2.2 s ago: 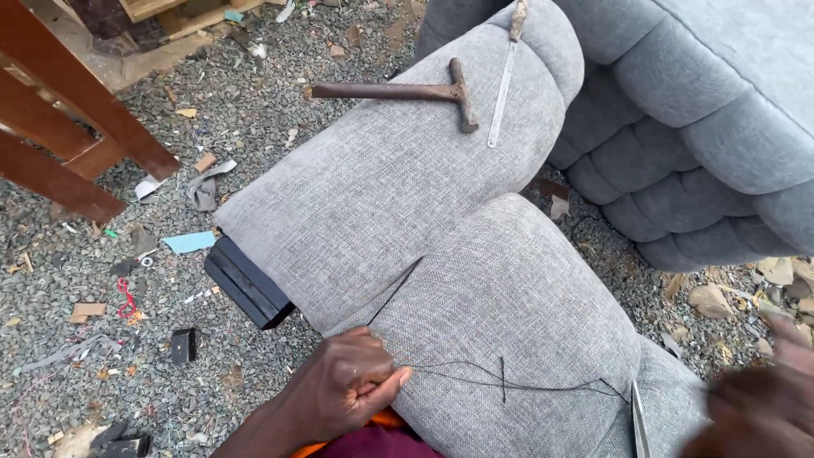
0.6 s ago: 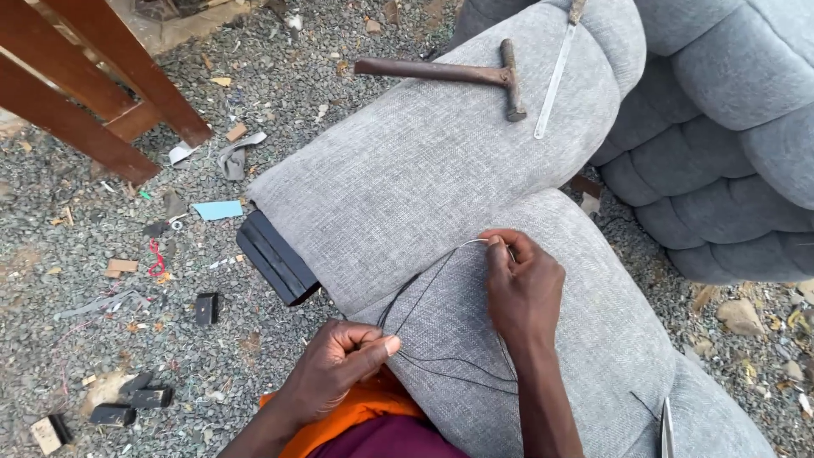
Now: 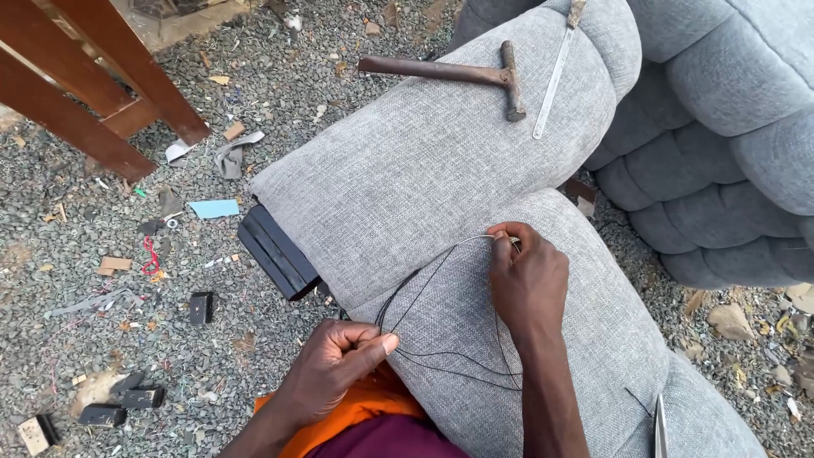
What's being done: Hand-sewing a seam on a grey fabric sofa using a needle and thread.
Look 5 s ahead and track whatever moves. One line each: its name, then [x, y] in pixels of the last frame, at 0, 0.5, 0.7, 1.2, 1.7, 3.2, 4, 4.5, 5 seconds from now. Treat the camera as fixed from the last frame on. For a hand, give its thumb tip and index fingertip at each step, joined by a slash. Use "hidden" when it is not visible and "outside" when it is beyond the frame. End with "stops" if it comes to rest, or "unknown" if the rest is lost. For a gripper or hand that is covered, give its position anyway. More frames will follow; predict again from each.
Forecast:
curved metal needle: [477, 237] [476, 235] [472, 236] [449, 250] [454, 246] [450, 244] [809, 352] hidden hidden
black sewing thread: [420, 355] [427, 364] [442, 378] [459, 357] [452, 349] [443, 347] [513, 339] [459, 348] [454, 335]
left hand: [395, 342]/[344, 367] [410, 368]/[349, 390] [438, 397]/[370, 405] [479, 414]/[411, 390] [513, 433]/[453, 421] [438, 263]/[438, 254] [490, 339]/[476, 324] [433, 341]/[374, 323] [399, 306]/[350, 327]
right hand: [506, 236]/[490, 233] [503, 230]/[502, 236] [504, 230]/[498, 240] [468, 237]/[466, 242] [483, 236]/[483, 244] [468, 243]/[473, 230] [761, 417]/[749, 372] unknown

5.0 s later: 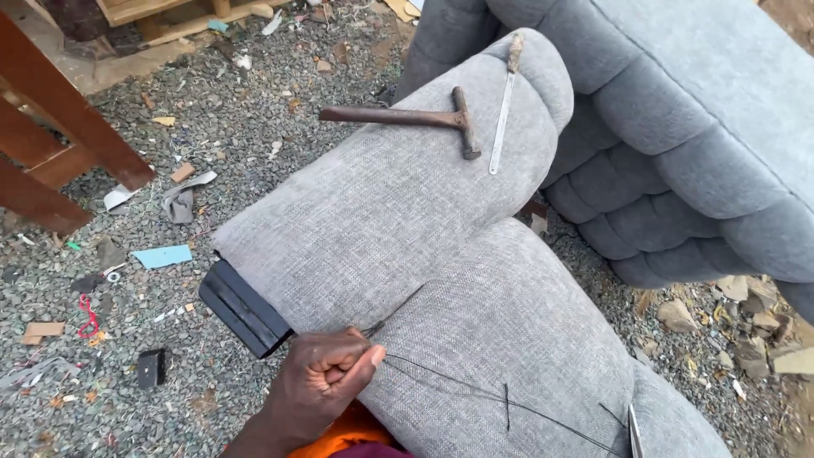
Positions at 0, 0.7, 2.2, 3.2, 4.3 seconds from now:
curved metal needle: hidden [447, 275] [440, 268] [430, 275] [420, 279]
black sewing thread: [439, 378] [408, 359] [413, 367] [431, 358] [422, 361]
left hand: [380, 354]/[332, 384] [389, 355]/[341, 380] [381, 356]/[322, 365] [371, 348]/[383, 331] [401, 305]/[415, 298]

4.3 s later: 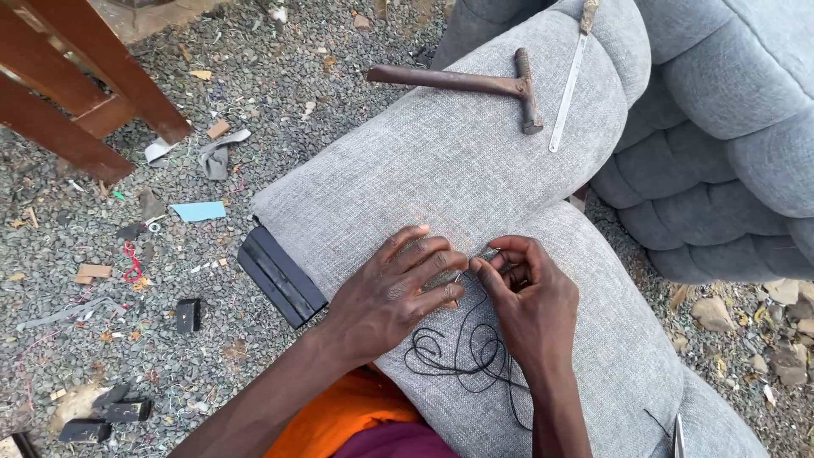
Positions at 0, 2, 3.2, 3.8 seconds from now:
curved metal needle: [466, 267] hidden [481, 270] [483, 269]
black sewing thread: [460, 352] [497, 392] [446, 366] [442, 364]
left hand: [443, 293]/[460, 288] [446, 380]/[392, 393] [416, 334]/[361, 349] [415, 332]/[359, 348]
right hand: [476, 267]/[491, 249] [802, 359]/[771, 322] [506, 274]/[491, 270] [511, 273]/[492, 268]

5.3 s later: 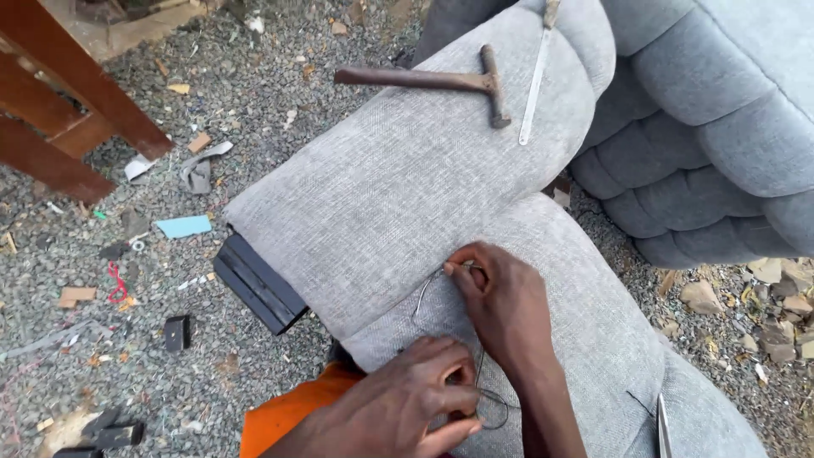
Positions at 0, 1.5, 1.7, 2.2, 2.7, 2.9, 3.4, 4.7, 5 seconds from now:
curved metal needle: [427, 280] [403, 278] [689, 310] [675, 305] [661, 300] [656, 298] [456, 271] [453, 270] [446, 276]
black sewing thread: [487, 392] [423, 356] [534, 370] [466, 357] [462, 330] [438, 338] [418, 324] [410, 329] [406, 332]
left hand: [481, 425]/[461, 409] [401, 280]/[432, 300] [513, 379]/[503, 362] [439, 348]/[384, 341] [380, 300]/[336, 333] [356, 314]/[317, 350] [368, 338]/[322, 366] [337, 300]/[300, 331] [338, 300]/[300, 333]
right hand: [451, 268]/[454, 266] [438, 341]/[430, 331] [704, 340]/[687, 327] unknown

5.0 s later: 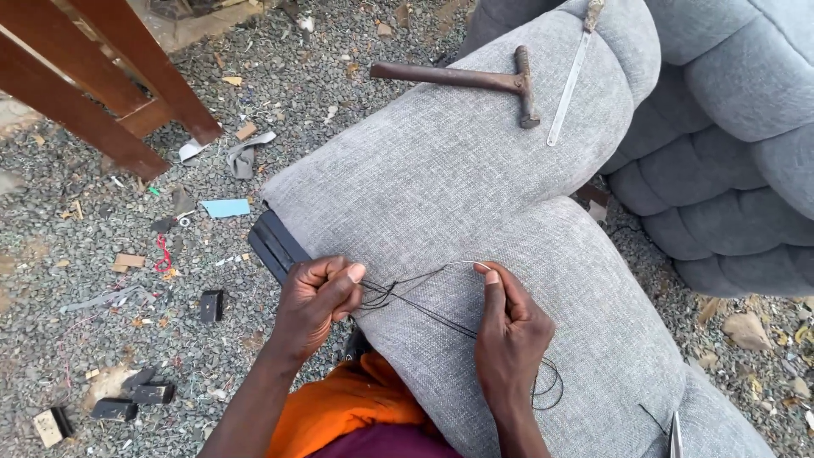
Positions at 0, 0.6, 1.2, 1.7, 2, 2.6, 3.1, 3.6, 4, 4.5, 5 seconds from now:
curved metal needle: [466, 262] [467, 261] [465, 253] [456, 259] [468, 252] [465, 255] [471, 256] [448, 265] [456, 261] [448, 262] [435, 273]
black sewing thread: [422, 310] [430, 310] [426, 312] [430, 315] [439, 315] [435, 318] [438, 319] [443, 322] [433, 332] [428, 325] [421, 331]
left hand: [362, 272]/[324, 299] [366, 271]/[331, 299] [364, 266]/[331, 304] [361, 266]/[328, 300] [365, 269]/[330, 298] [363, 265]/[332, 302] [363, 267]/[331, 303] [385, 321]/[369, 352] [371, 367]/[370, 356] [434, 299]/[437, 279] [414, 280]/[410, 286]
right hand: [493, 278]/[481, 266] [493, 266]/[471, 267] [480, 261]/[474, 257] [466, 266]/[461, 261] [470, 258]/[461, 257] [480, 258]/[473, 254] [477, 265]/[469, 253] [469, 266]/[465, 260] [479, 265]/[482, 259] [468, 263]/[468, 253] [468, 265]/[475, 252]

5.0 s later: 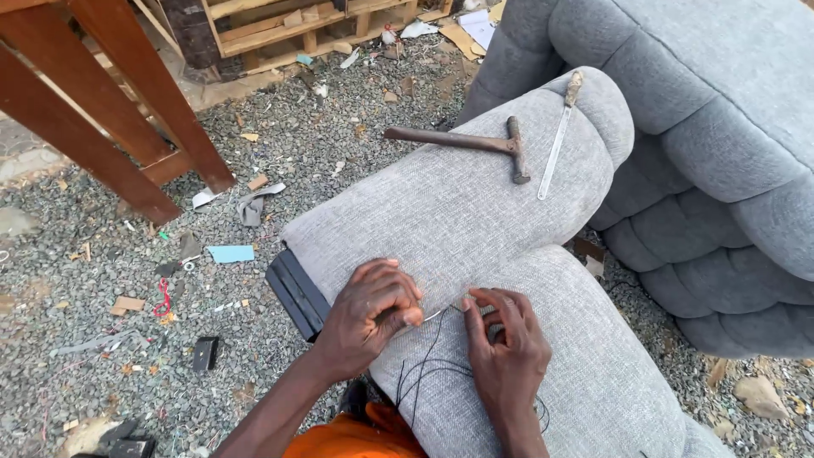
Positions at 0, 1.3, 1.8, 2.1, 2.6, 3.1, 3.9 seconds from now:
curved metal needle: [439, 312] hidden hidden hidden [542, 344] [460, 309] [463, 311]
black sewing thread: [425, 368] [494, 411] [489, 430] [474, 418] [457, 422] [441, 408] [444, 406]
left hand: [420, 316]/[415, 324] [473, 406]/[429, 402] [464, 423]/[408, 420] [444, 406]/[392, 424] [425, 419]/[374, 446] [412, 386]/[362, 418] [411, 393]/[371, 426]

